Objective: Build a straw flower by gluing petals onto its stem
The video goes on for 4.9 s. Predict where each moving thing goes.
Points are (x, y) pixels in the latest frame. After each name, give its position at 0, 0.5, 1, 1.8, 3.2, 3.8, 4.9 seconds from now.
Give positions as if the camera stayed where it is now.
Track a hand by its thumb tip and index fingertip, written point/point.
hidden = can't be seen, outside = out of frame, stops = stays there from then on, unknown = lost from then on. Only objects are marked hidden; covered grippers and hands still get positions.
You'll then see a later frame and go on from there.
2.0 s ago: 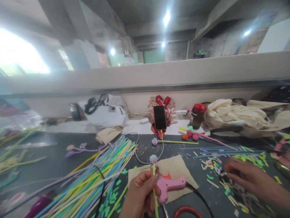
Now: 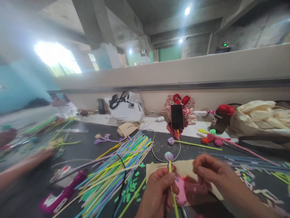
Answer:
purple straw flower with yellow-green stem: (170, 168) (179, 174) (175, 171) (175, 171) (181, 177) (179, 175) (189, 191)
small lavender straw petal: (181, 179) (182, 183) (184, 186) (181, 179) (190, 191) (188, 189) (194, 186)
left hand: (174, 173)/(174, 181) (183, 186)/(180, 192) (180, 177)/(179, 185) (182, 179)/(180, 183) (190, 188)/(186, 194) (185, 186)/(183, 195) (190, 195)/(186, 210)
right hand: (194, 168)/(197, 173) (186, 190)/(178, 185) (187, 186)/(186, 193) (183, 180)/(184, 185) (188, 186)/(187, 195) (192, 192)/(190, 197) (199, 182)/(203, 190)

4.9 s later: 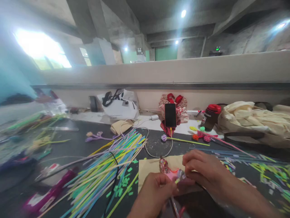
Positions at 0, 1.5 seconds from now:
right hand: (187, 172)/(190, 179) (183, 179)/(183, 187)

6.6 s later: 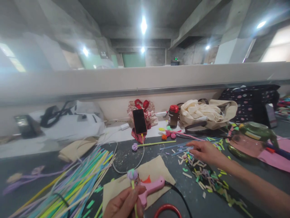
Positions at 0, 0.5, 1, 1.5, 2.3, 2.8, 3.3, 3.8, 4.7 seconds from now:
purple straw flower with yellow-green stem: hidden hidden (134, 187) (126, 186) (130, 187) (130, 187) (131, 189) (131, 189) (128, 191)
small lavender straw petal: hidden hidden (159, 159) (132, 186) (139, 192) (137, 189) (138, 193) stops
right hand: (193, 151)/(185, 147) (168, 153)/(168, 151) (159, 159)/(161, 164) (133, 188)/(134, 194) (138, 195)/(140, 197) (136, 191)/(142, 194) (138, 197)/(142, 197) (139, 188)/(140, 197) (140, 189)/(141, 197)

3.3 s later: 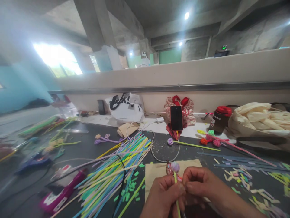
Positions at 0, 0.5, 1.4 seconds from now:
right hand: (185, 189)/(186, 190) (184, 181)/(183, 189) (185, 182)/(186, 190)

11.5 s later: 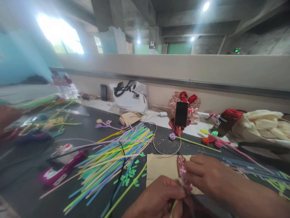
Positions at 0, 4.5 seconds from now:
purple straw flower with yellow-green stem: (183, 184) (166, 161)
left hand: (183, 196)/(193, 210) (170, 166)/(167, 170)
right hand: (187, 181)/(187, 184) (246, 183)/(254, 195)

